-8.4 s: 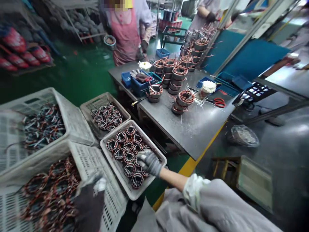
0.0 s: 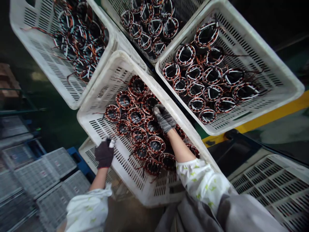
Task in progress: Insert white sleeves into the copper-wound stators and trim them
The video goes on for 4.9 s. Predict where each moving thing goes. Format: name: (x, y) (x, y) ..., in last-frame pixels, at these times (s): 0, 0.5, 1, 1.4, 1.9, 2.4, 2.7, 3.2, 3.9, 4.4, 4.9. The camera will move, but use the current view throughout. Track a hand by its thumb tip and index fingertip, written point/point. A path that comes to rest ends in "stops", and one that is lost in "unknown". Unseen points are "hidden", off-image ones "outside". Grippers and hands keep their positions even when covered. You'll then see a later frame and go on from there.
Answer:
green and black marker pen: hidden hidden hidden hidden hidden hidden (136, 140) (136, 149) (138, 140) (157, 128) hidden
left hand: (112, 141)/(109, 145) (111, 142)/(108, 143) (112, 142)/(108, 142) (113, 141)/(109, 140) (113, 141)/(109, 140) (115, 141)/(111, 142) (115, 141)/(113, 143) (115, 140)/(112, 140) (115, 140)/(111, 138) stops

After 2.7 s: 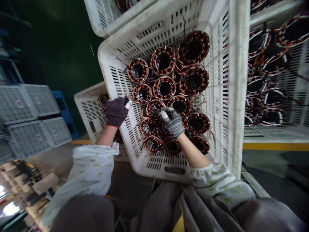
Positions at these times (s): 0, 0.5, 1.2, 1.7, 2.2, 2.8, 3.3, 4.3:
green and black marker pen: (157, 111) (153, 120) (155, 112) (187, 108) hidden hidden hidden hidden
left hand: (129, 102)/(124, 103) (131, 101)/(124, 100) (131, 101)/(124, 96) (131, 100)/(123, 96) (131, 100)/(121, 96) (133, 100)/(123, 98) (133, 100)/(123, 100) (133, 100)/(126, 99)
right hand: (162, 111)/(162, 111) (157, 121)/(156, 117) (157, 115)/(156, 113) (194, 108)/(190, 108) (182, 109)/(181, 108) (176, 131)/(177, 129) (172, 131)/(172, 127) (153, 133)/(153, 130)

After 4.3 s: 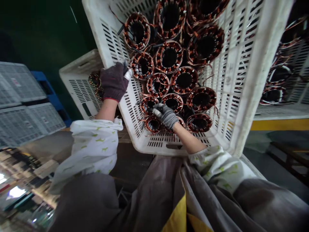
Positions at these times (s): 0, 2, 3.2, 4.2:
left hand: (130, 70)/(122, 70) (132, 69)/(123, 60) (131, 67)/(120, 63) (130, 67)/(114, 66)
right hand: (153, 111)/(153, 108) (153, 127)/(153, 125) (198, 124)/(197, 122) (213, 127)/(212, 121)

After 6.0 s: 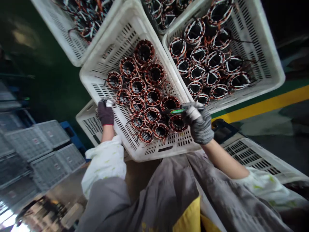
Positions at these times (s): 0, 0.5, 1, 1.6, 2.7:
green and black marker pen: (176, 111) (199, 160) (286, 115) hidden hidden
left hand: (111, 105)/(110, 103) (184, 174)/(186, 158) outside unknown
right hand: (187, 108)/(181, 109) (250, 187)/(223, 166) unknown

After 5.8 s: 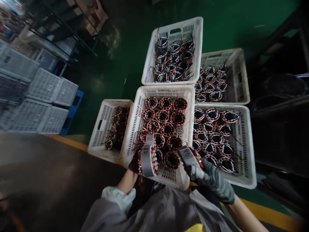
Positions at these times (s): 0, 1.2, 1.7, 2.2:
right hand: (185, 166)/(181, 158) (168, 118)/(168, 112) outside unknown

